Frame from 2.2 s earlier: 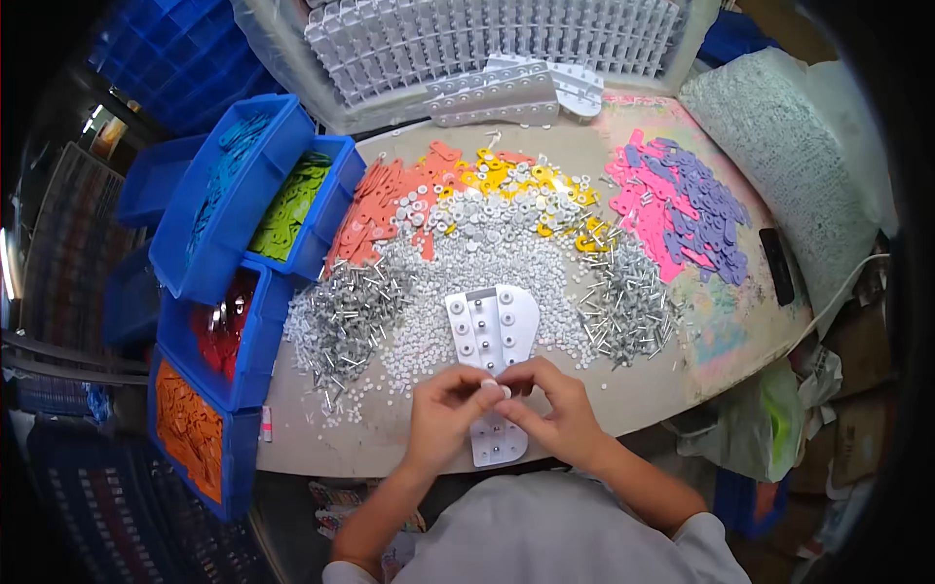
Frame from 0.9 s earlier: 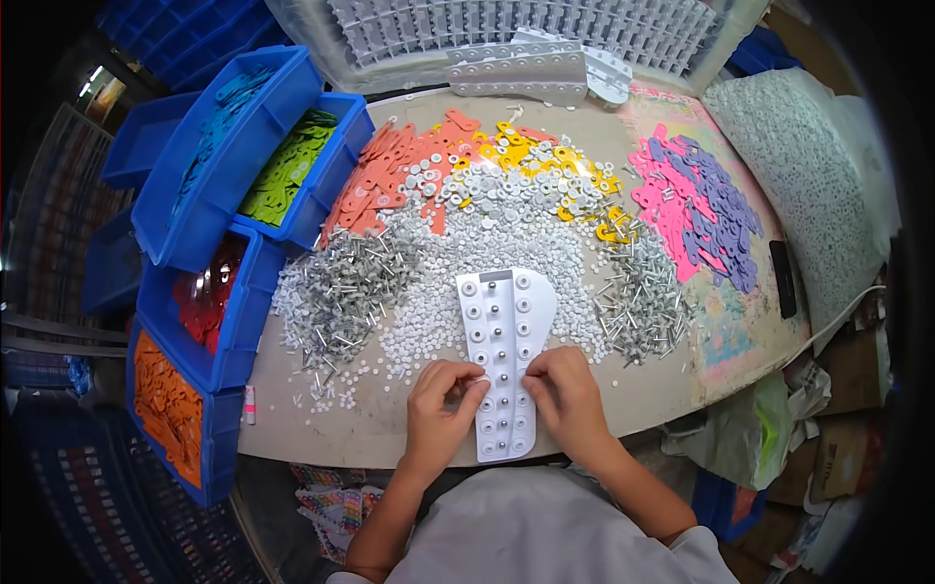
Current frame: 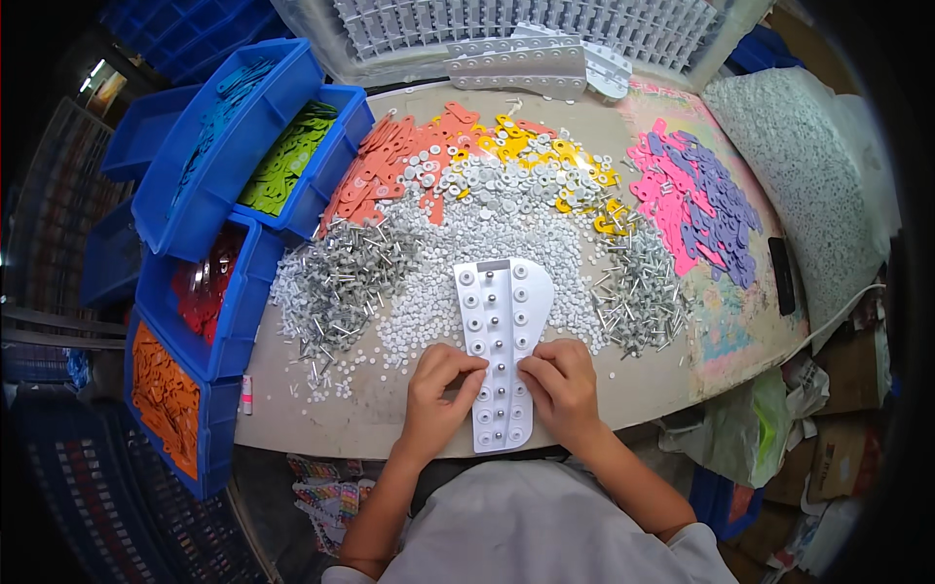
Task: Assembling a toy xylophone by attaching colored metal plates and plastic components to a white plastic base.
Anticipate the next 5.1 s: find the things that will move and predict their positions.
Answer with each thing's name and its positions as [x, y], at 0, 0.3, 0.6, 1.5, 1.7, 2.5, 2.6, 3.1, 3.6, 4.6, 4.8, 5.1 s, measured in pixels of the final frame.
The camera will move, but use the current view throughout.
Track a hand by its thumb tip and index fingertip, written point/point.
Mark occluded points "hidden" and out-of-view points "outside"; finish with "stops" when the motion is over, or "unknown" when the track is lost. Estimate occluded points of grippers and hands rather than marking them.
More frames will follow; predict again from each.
white plastic washer: hidden hidden hidden hidden hidden hidden hidden hidden [477, 300] [481, 393] stops
white plastic washer: hidden hidden hidden hidden hidden hidden hidden hidden [550, 385] [518, 389] stops
left hand: [482, 375]/[484, 365] [477, 375]/[479, 364] [432, 361]/[430, 356] [421, 355]/[420, 352] [425, 355]/[425, 349] [430, 335]/[431, 319] [431, 297]/[434, 283] [453, 193]/[447, 190] [465, 311]/[469, 295] [480, 398]/[477, 391] [483, 398]/[481, 390] [486, 421]/[477, 390]
right hand: [522, 375]/[526, 363] [523, 376]/[524, 365] [573, 350]/[571, 347] [597, 337]/[594, 333] [595, 332]/[591, 327] [507, 208]/[506, 202] [515, 208]/[514, 202] [582, 310]/[585, 303] [556, 385]/[558, 378] [524, 398]/[523, 387] stops

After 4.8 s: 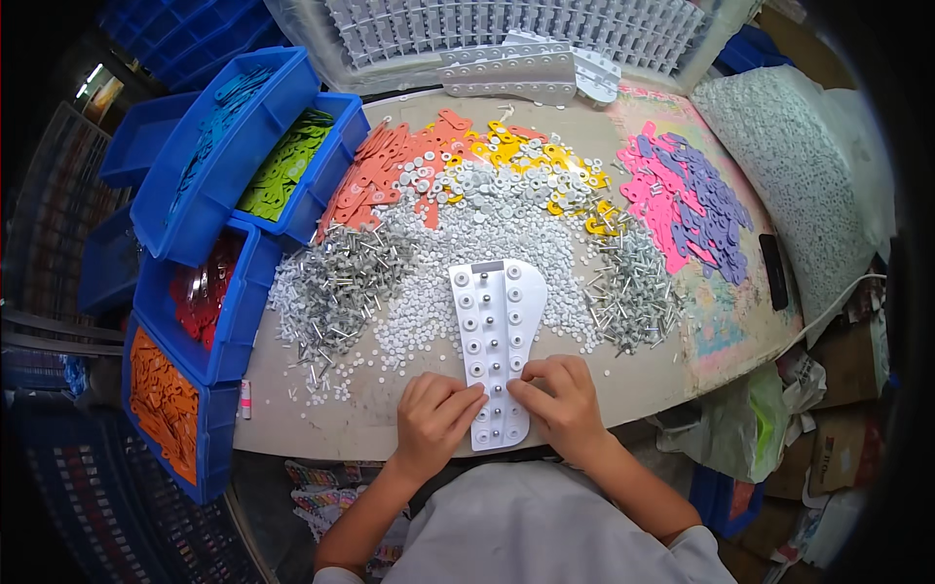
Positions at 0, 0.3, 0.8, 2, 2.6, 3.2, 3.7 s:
white plastic washer: hidden hidden hidden hidden [466, 297] [486, 401] [485, 408]
left hand: [480, 398]/[478, 390] [484, 421]/[474, 390] [504, 446]/[485, 402] [442, 201]/[442, 192] [448, 295]/[451, 282] [489, 406]/[485, 399] [458, 361]/[456, 350]
right hand: [525, 397]/[517, 383] [520, 397]/[521, 387] [590, 313]/[590, 294] [558, 265]/[558, 258] [544, 398]/[543, 391] [524, 401]/[527, 393] [519, 409]/[523, 397]

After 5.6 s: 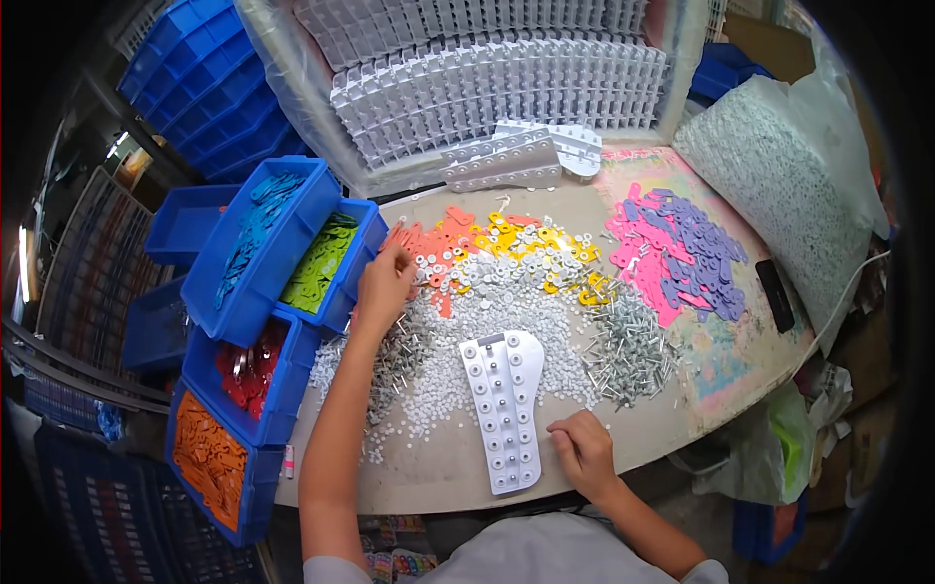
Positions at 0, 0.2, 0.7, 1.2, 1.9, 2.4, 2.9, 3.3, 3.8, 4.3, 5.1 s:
white plastic washer: hidden hidden hidden [518, 468] [504, 479] stops
left hand: [414, 269]/[409, 268] [401, 255]/[401, 252] [416, 259]/[408, 260] [517, 476]/[518, 460] [506, 491]/[507, 477] [507, 489]/[507, 479] [507, 487]/[502, 480] [507, 487]/[503, 476] [409, 445]/[398, 427] [439, 444]/[433, 439] [459, 445]/[450, 440]
right hand: [554, 432]/[554, 432] [554, 430]/[555, 430] [555, 430]/[555, 430] [540, 480]/[539, 458] [540, 476]/[540, 467] [537, 475]/[534, 471] [536, 479]/[535, 470] [533, 479]/[534, 469] [536, 482]/[546, 464] [404, 443]/[382, 435] [307, 370]/[286, 341]

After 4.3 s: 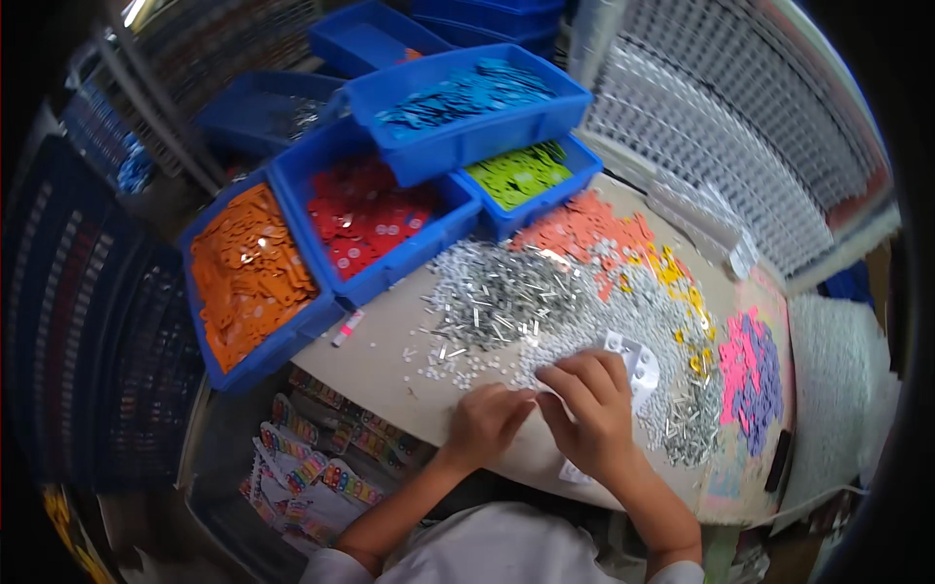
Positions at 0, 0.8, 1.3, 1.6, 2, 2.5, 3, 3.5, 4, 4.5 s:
orange xylophone plate: hidden hidden hidden hidden [260, 346] [415, 374] [534, 379] [526, 378] [508, 392] [530, 384]
red xylophone plate: hidden hidden hidden hidden hidden [539, 317] [680, 386] [655, 381] [663, 374] [630, 371]
left hand: [531, 404]/[530, 396] [549, 415]/[543, 406] [227, 307]/[220, 301] [239, 296]/[231, 307] [250, 332]/[261, 324] [427, 397]/[422, 362] [535, 402]/[537, 392] [528, 398]/[529, 388] [515, 397]/[505, 380] [517, 379]/[522, 375]
right hand: [546, 391]/[545, 373] [410, 246]/[406, 206] [409, 253]/[414, 220] [412, 253]/[418, 227] [377, 210]/[380, 196] [546, 330]/[541, 314] [673, 389]/[686, 364] [651, 383]/[658, 374] [659, 383]/[664, 374] [630, 375]/[634, 369]

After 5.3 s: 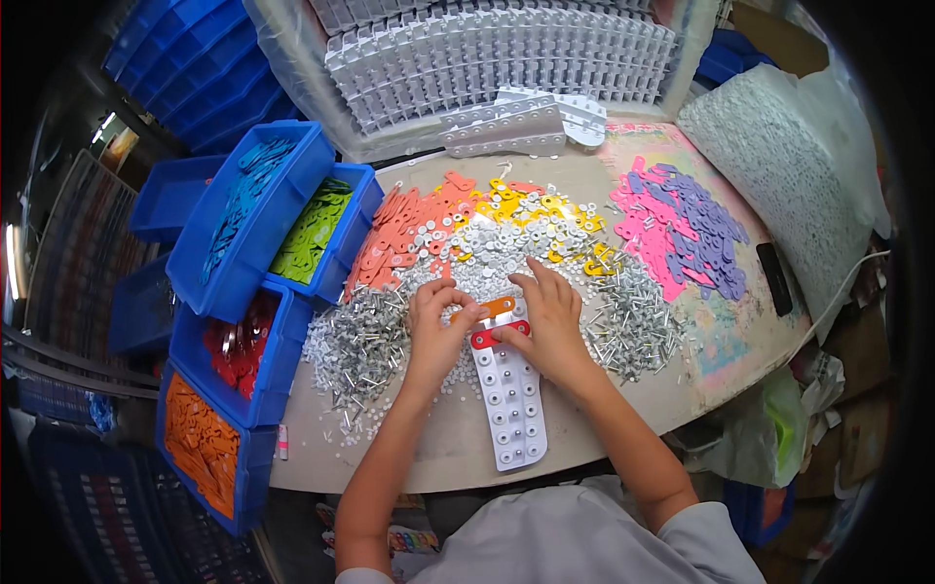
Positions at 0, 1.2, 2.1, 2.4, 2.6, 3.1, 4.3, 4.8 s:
blue xylophone plate: hidden hidden hidden hidden [223, 231] [230, 234] [486, 341] [507, 353]
green xylophone plate: hidden hidden hidden hidden [340, 228] [342, 220] [512, 374] [511, 374]
left hand: [476, 310]/[468, 309] [284, 224]/[261, 213] [260, 259]/[259, 255] [228, 225]/[231, 221] [216, 224]/[221, 216] [224, 231]/[228, 221] [460, 349]/[451, 342] [498, 355]/[489, 349]
right hand: [499, 334]/[515, 279] [543, 289]/[552, 265] [332, 251]/[333, 235] [344, 243]/[356, 220] [341, 237]/[350, 216] [352, 227]/[357, 227] [514, 372]/[525, 330] [512, 372]/[534, 316]

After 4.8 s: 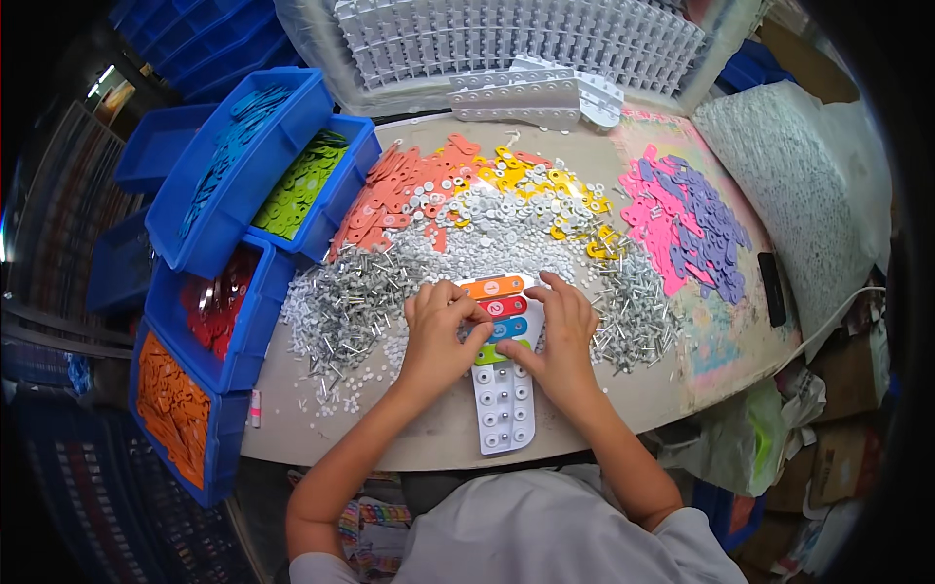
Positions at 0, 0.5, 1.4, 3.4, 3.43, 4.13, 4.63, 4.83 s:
salmon xylophone plate: hidden hidden hidden [437, 371] [436, 372] [453, 379] [507, 376] [506, 371]
yellow xylophone plate: hidden hidden hidden [505, 176] [509, 178] [597, 325] [596, 370] [582, 377]
left hand: [489, 331]/[480, 324] [514, 369]/[499, 354] outside [432, 380]/[440, 369] [431, 382]/[438, 371] [443, 386]/[445, 381] [493, 379]/[484, 375] [499, 375]/[490, 370]
right hand: [502, 350]/[532, 293] [541, 359]/[557, 349] [540, 360]/[546, 362] [506, 191]/[520, 187] [508, 187]/[523, 186] [599, 343]/[603, 326] [595, 378]/[592, 372] [595, 382]/[590, 379]

